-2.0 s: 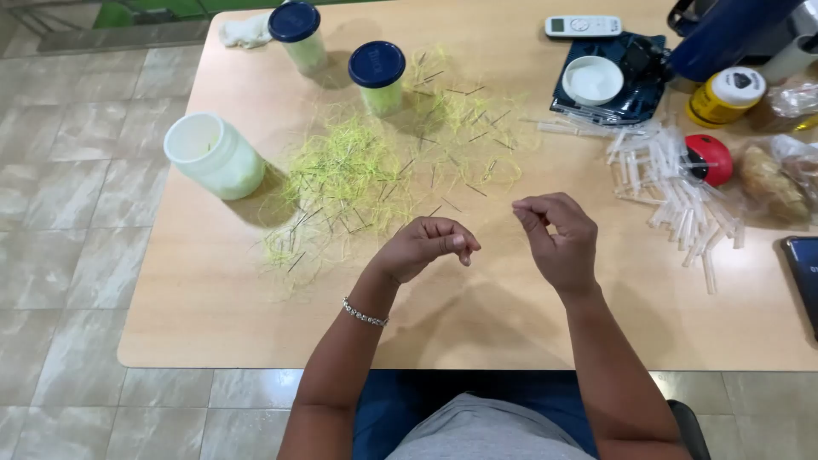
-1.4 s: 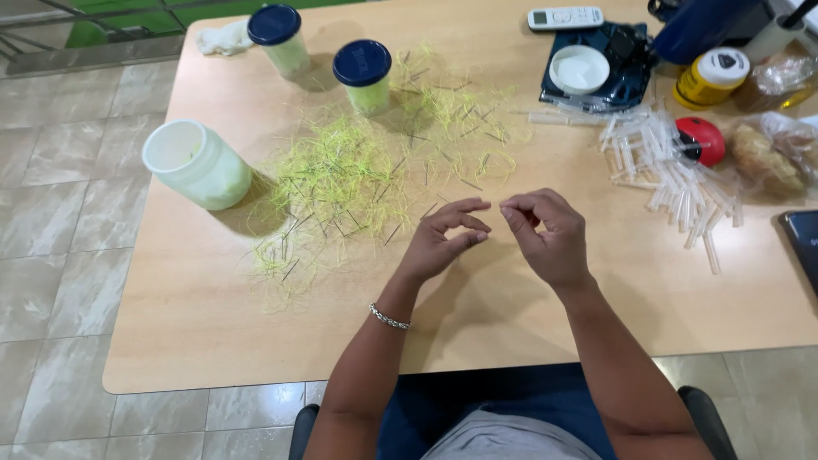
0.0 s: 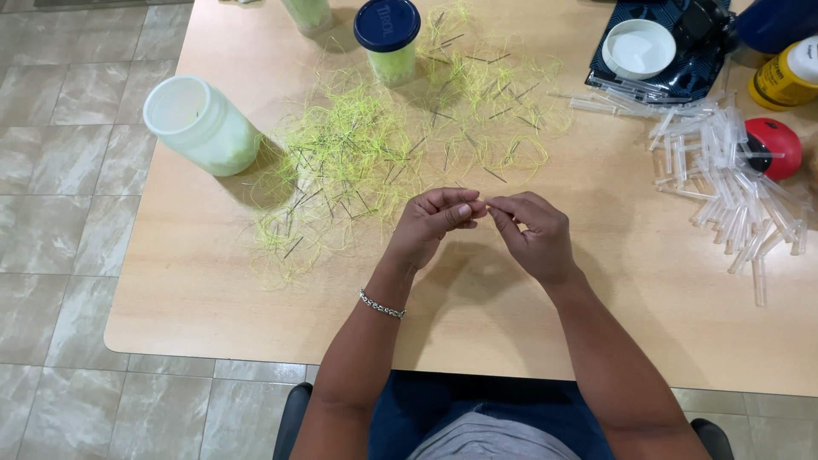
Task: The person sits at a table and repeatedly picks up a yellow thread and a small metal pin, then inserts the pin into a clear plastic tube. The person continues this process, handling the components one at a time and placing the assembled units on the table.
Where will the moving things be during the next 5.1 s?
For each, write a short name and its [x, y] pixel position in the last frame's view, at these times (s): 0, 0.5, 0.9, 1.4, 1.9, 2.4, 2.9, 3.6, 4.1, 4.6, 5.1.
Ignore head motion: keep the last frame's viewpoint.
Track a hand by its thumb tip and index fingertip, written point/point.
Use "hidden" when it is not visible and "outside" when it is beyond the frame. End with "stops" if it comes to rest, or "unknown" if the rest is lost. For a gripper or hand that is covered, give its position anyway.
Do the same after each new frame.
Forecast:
yellow thread with metal pin: [483, 208] [472, 209] [477, 195] [464, 189] [489, 216] [490, 221] [467, 204] [454, 180] [468, 201] [494, 225] [471, 203]
left hand: [469, 209]/[475, 193] [475, 212]/[475, 184] [455, 205]/[474, 196] [463, 207]/[465, 186] [486, 236]/[490, 211] [484, 236]/[494, 214] [473, 213]/[471, 185] [444, 192]/[452, 176] [475, 217]/[473, 187] [489, 241]/[494, 219] [478, 222]/[476, 191]
right hand: [490, 208]/[489, 203] [480, 217]/[478, 214] [513, 216]/[510, 221] [749, 181]/[730, 139] [499, 207]/[497, 196] [494, 211]/[492, 209] [482, 227]/[473, 223] [747, 208]/[751, 197] [507, 209]/[504, 195] [500, 206]/[500, 204] [488, 215]/[481, 212]

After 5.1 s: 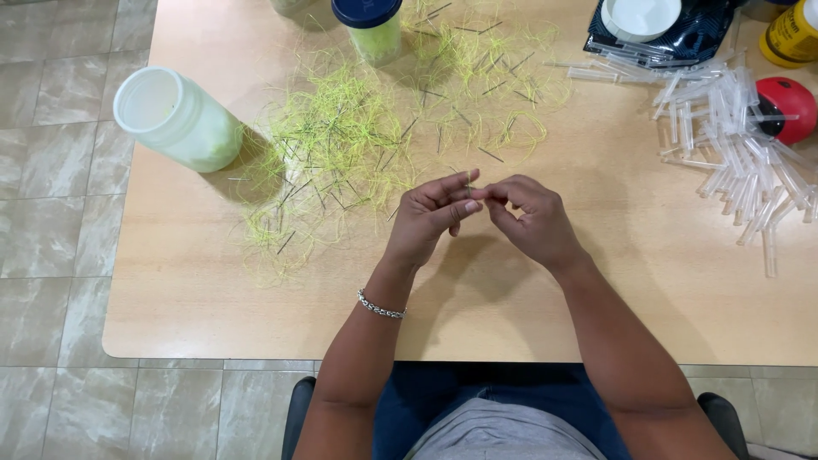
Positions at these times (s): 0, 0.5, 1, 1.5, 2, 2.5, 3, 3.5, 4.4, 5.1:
yellow thread with metal pin: [469, 187] [480, 181] [454, 166] [476, 193] [493, 212] [465, 182] [481, 185] [478, 192] [483, 197] [476, 194]
left hand: [477, 206]/[474, 173] [476, 198]/[479, 198] [450, 184]/[452, 162] [481, 210]/[482, 182] [487, 230]/[498, 205] [471, 200]/[465, 165] [474, 199]/[484, 187] [481, 211]/[481, 182] [483, 217]/[486, 189] [477, 213]/[479, 181]
right hand: [488, 198]/[480, 195] [501, 216]/[491, 220] [795, 184]/[805, 181] [514, 189]/[517, 169] [503, 193]/[501, 193] [483, 211]/[477, 221] [560, 204]/[555, 212] [535, 178]/[529, 160] [505, 190]/[500, 182] [478, 203]/[472, 202]

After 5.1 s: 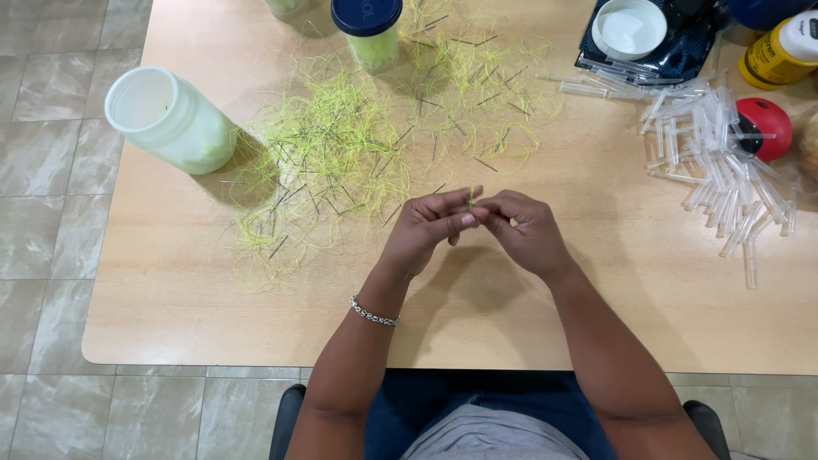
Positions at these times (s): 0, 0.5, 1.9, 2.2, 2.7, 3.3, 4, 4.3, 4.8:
yellow thread with metal pin: [473, 201] [477, 193] [483, 210] [479, 211] [484, 206] [481, 198] [482, 201] [483, 213] [521, 262]
left hand: [473, 219]/[476, 188] [474, 206]/[477, 187] [478, 228]/[487, 204] [475, 228]/[481, 204] [474, 216]/[470, 201] [477, 208]/[473, 202] [484, 218]/[477, 201] [484, 228]/[475, 191] [520, 275]/[520, 236]
right hand: [474, 210]/[468, 209] [479, 213]/[476, 213] [488, 206]/[487, 191] [486, 216]/[483, 207] [483, 213]/[489, 211] [478, 203]/[483, 203] [478, 205]/[484, 206] [488, 240]/[500, 174] [529, 271]/[528, 272]

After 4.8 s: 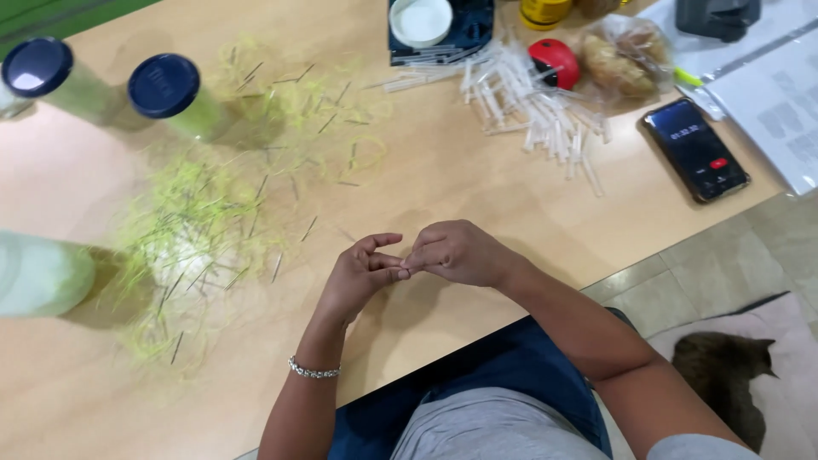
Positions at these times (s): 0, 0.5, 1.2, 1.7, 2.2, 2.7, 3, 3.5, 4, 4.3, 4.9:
yellow thread with metal pin: [404, 263] [473, 222] [579, 154] [483, 178] [331, 224] [331, 229] [332, 228] [341, 216] [340, 222] stops
clear plastic tube: hidden hidden [514, 119] [385, 201] [301, 235] [312, 232] [313, 232] [331, 226] stops
left hand: [407, 275]/[398, 239] [472, 229]/[458, 206] [507, 139]/[515, 126] [397, 210]/[399, 205] [328, 224]/[326, 220] [337, 228]/[338, 227] [337, 228]/[337, 227] [332, 229]/[330, 205] [338, 229]/[337, 208] [339, 228]/[338, 211] [337, 229]/[336, 223]
right hand: [411, 269]/[411, 270] [475, 222]/[481, 219] [582, 146]/[583, 149] [488, 172]/[489, 175] [327, 217]/[334, 216] [334, 222]/[336, 223] [336, 219]/[334, 224] [344, 208]/[346, 210] [342, 214]/[343, 216] stops

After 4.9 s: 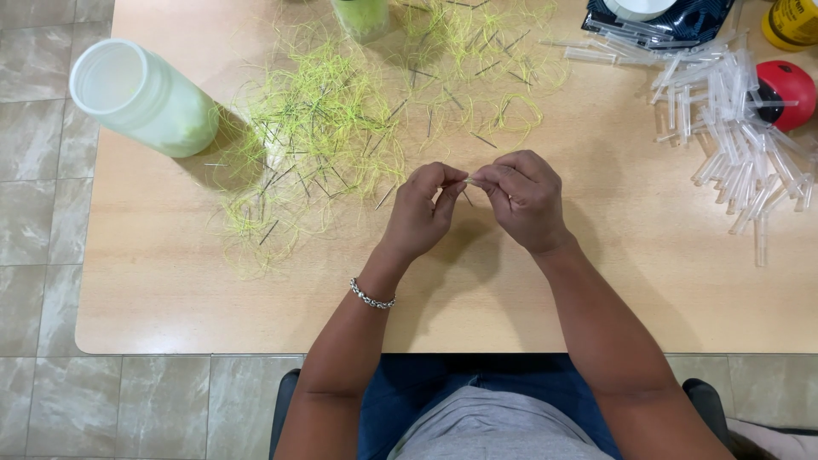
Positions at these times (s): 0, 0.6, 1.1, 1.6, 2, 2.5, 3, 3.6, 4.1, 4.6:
yellow thread with metal pin: [470, 180] [469, 182] [472, 183] [474, 177] [477, 183] [478, 192] [477, 196] [476, 188] [471, 185] [468, 183]
left hand: [464, 184]/[466, 178] [464, 183]/[464, 178] [466, 185]/[468, 181] [473, 186]/[472, 172] [464, 187]/[468, 188] [467, 198]/[470, 201] [477, 200]/[477, 199] [468, 193]/[483, 185] [465, 190]/[479, 182] [463, 186]/[478, 178]
right hand: [476, 172]/[478, 176] [475, 175]/[473, 175] [467, 187]/[469, 169] [484, 172]/[482, 163] [469, 201]/[473, 167] [476, 202]/[478, 182] [475, 202]/[478, 193] [476, 187]/[483, 177] [472, 182]/[475, 175] [475, 180]/[477, 175]

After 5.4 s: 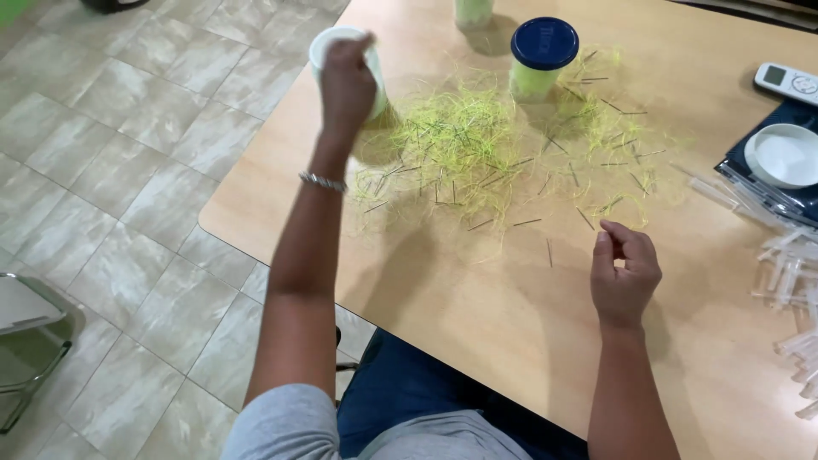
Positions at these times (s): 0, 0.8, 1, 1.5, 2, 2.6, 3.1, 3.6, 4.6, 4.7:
tangled bunch of yellow threads and pins: [447, 143] [447, 143] [460, 153] [488, 178] [482, 181] [453, 161] [442, 159] [450, 165] stops
yellow thread with metal pin: hidden hidden hidden [557, 228] [559, 236] [805, 282] [755, 263] [711, 246] [579, 268] [578, 270]
left hand: [358, 63]/[370, 32] [500, 182]/[491, 151] [512, 175]/[516, 169] [539, 229]/[567, 211] [553, 254]/[574, 216] [492, 184]/[496, 185] [479, 171]/[480, 172] [483, 165]/[473, 150] [575, 275]/[586, 260] [574, 274]/[585, 262]
right hand: [608, 235]/[604, 224] [589, 239]/[586, 232] [568, 240]/[572, 230] [552, 235]/[564, 221] [558, 239]/[562, 234] outside/[815, 286] outside [713, 248]/[716, 244] [621, 245]/[625, 222] [606, 246]/[607, 224]

